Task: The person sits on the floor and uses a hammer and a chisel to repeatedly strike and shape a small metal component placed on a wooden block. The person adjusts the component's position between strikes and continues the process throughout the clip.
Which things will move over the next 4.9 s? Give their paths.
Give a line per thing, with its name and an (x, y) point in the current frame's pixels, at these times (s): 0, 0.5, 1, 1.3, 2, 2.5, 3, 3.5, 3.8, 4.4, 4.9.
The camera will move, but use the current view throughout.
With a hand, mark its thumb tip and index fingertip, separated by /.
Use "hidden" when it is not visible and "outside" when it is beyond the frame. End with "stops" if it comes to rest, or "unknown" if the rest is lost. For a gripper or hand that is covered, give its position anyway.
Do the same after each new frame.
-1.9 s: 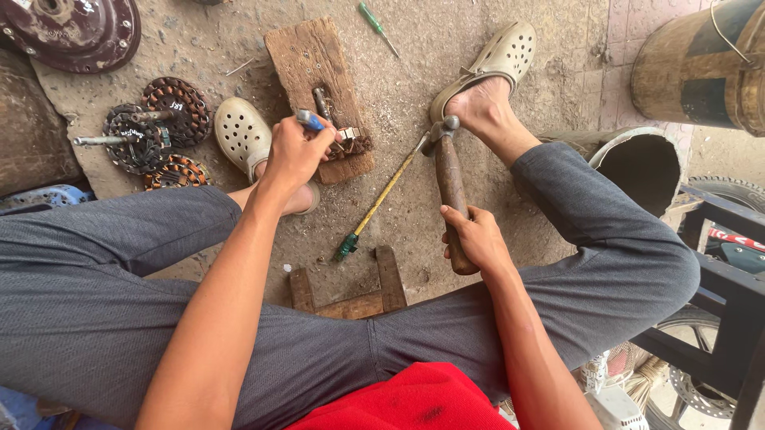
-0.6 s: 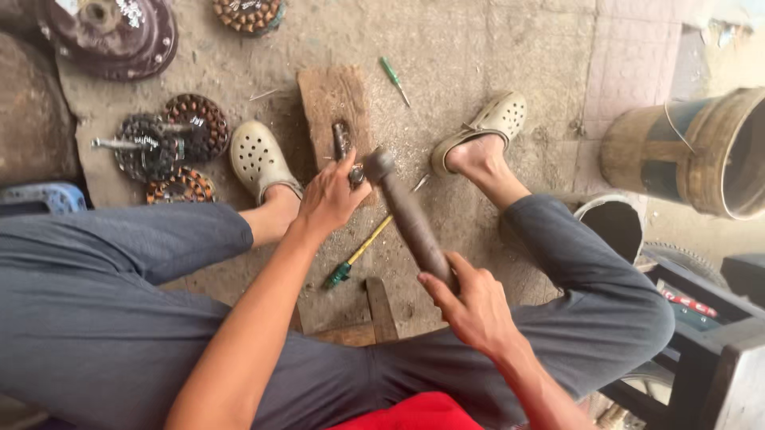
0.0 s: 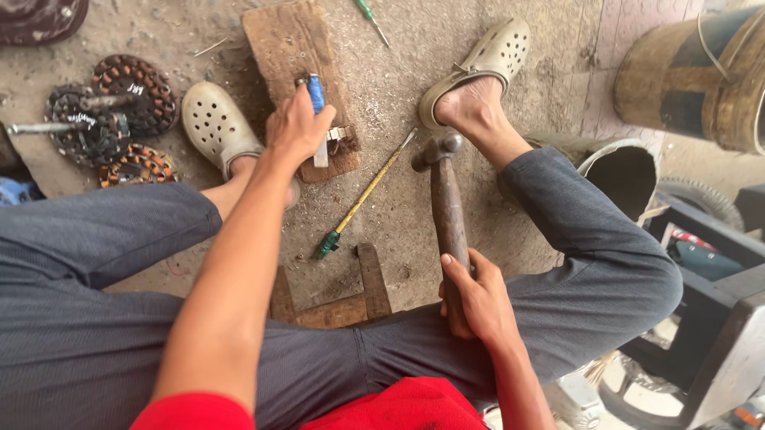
ball-peen hammer with wooden handle: (448, 221) (411, 144) (404, 152) stops
blue-handled chisel: (318, 113) (284, 108) (376, 201) (374, 164) (306, 138) (378, 187) (351, 163) (366, 171) (357, 181) (352, 182) hidden
metal fan stator with shaft: (338, 139) (338, 139) (338, 139) (325, 153) (312, 147) (329, 145) (334, 144) (341, 142) (339, 141) (339, 142) (333, 144)
left hand: (325, 101)/(308, 97) (293, 126)/(284, 128) (357, 193)/(371, 178) (311, 147)/(312, 124) (318, 148)/(318, 139) (319, 149)/(317, 139) (331, 159)/(322, 132) (325, 158)/(325, 131) (323, 156)/(324, 131) (326, 156)/(328, 130) (319, 166)/(312, 123)
right hand: (446, 255)/(444, 267) (420, 189)/(431, 170) (374, 210)/(376, 194) (374, 166)/(379, 157) (303, 136)/(309, 135) (380, 198)/(380, 178) (366, 175)/(356, 165) (379, 184)/(378, 181) (372, 187)/(361, 197) (364, 185)/(354, 197) (333, 164)/(332, 179)

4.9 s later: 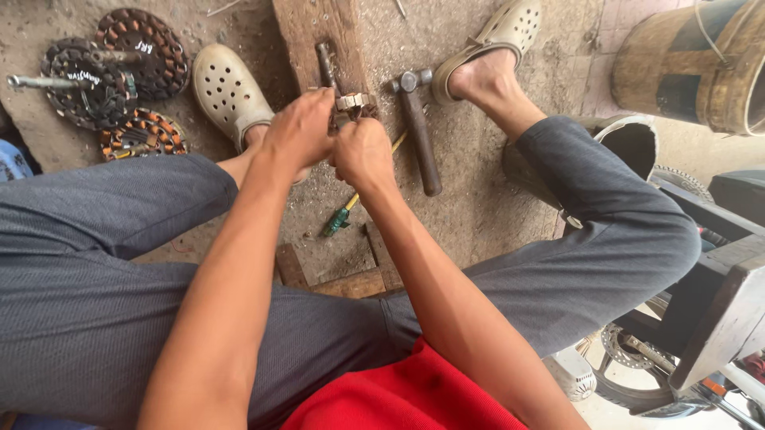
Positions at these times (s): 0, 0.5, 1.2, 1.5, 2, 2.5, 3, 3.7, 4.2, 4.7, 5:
ball-peen hammer with wooden handle: (418, 125) (418, 125) (426, 111) (468, 164) (404, 193) (455, 174) (411, 182) (395, 186) (436, 187) (472, 229) (487, 224)
blue-handled chisel: hidden hidden (343, 142) (346, 142) (356, 117) (360, 133) hidden hidden (353, 131) (337, 96) (326, 70)
metal fan stator with shaft: (349, 104) (353, 99) (362, 96) (360, 106) (358, 101) (347, 115) (355, 110) (340, 106) (352, 110) (349, 117) (349, 117)
left hand: (330, 128)/(325, 82) (339, 114)/(344, 98) (333, 144)/(349, 104) (335, 137)/(353, 106) (342, 134)/(358, 101) (342, 129)/(352, 111) (364, 142)/(364, 110) (348, 127)/(357, 108) (351, 140)/(364, 108) (348, 122)/(333, 100) (344, 91)/(317, 74)
right hand: (349, 124)/(344, 142) (354, 119)/(358, 111) (426, 143)/(439, 149) (473, 223)/(478, 205) (432, 253)/(445, 229) (458, 222)/(458, 218) (431, 239)/(448, 236) (426, 237)/(437, 231) (443, 250)/(451, 250) (468, 267)/(463, 276) (479, 258)/(466, 263)

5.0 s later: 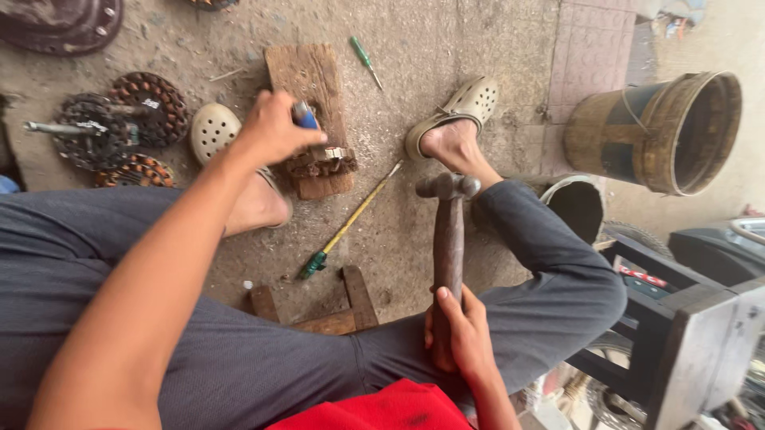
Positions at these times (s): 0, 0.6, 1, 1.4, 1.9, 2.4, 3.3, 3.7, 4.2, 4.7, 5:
ball-peen hammer with wooden handle: (448, 257) (446, 259) (430, 233) (394, 235) (380, 228) (384, 228) (380, 188) stops
blue-handled chisel: (307, 122) (322, 161) (314, 162) (323, 179) (330, 167) (324, 171) (358, 208) (375, 192) (362, 190) (343, 167) (336, 168)
metal fan stator with shaft: (326, 158) (331, 163) (336, 154) (335, 153) (334, 148) (321, 155) (326, 154) (326, 154) (329, 157) (329, 148) (334, 144)
left hand: (322, 140)/(299, 125) (327, 170)/(320, 148) (329, 157)/(325, 139) (331, 163)/(323, 141) (327, 166)/(322, 145) (325, 165)/(315, 133) (337, 216)/(328, 217) (306, 175)/(303, 160) (300, 167)/(308, 154) (303, 161)/(313, 139) (324, 158)/(327, 119)
right hand: (443, 289)/(432, 295) (441, 292)/(431, 298) (434, 291)/(440, 285) (413, 288)/(425, 262) (385, 276)/(394, 257) (389, 271)/(400, 263) (390, 206)/(383, 184) (373, 202)/(374, 187) (361, 195)/(364, 181) (342, 179)/(350, 174) (330, 172)/(331, 164)

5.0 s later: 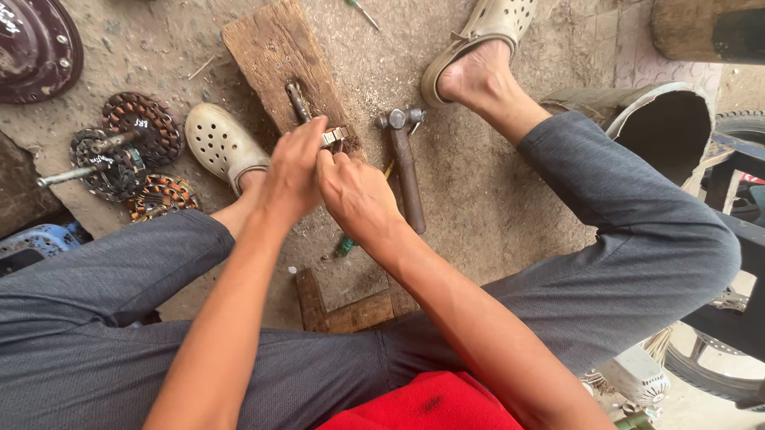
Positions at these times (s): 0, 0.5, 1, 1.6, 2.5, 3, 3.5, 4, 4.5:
ball-peen hammer with wooden handle: (405, 165) (405, 165) (414, 141) (413, 227) (424, 212) (475, 177) (457, 176) (452, 177) (413, 201)
blue-handled chisel: (337, 170) (329, 170) (330, 171) (337, 173) (325, 156) (275, 176) (314, 179) (316, 177) (316, 168)
metal fan stator with shaft: (333, 137) (333, 131) (333, 130) (331, 151) (327, 137) (317, 133) (317, 133) (317, 133) (328, 136)
left hand: (326, 156)/(316, 112) (337, 162)/(327, 124) (337, 158)/(328, 125) (349, 174)/(325, 126) (339, 160)/(311, 117) (298, 168)/(300, 162) (325, 179)/(316, 163) (324, 168)/(311, 158) (328, 168)/(307, 126)
right hand: (331, 176)/(330, 167) (335, 182)/(340, 159) (410, 167)/(432, 169) (426, 262)/(426, 243) (437, 257)/(450, 249) (485, 200)/(463, 208) (465, 196)/(447, 207) (457, 197)/(445, 210) (432, 245)/(440, 213)

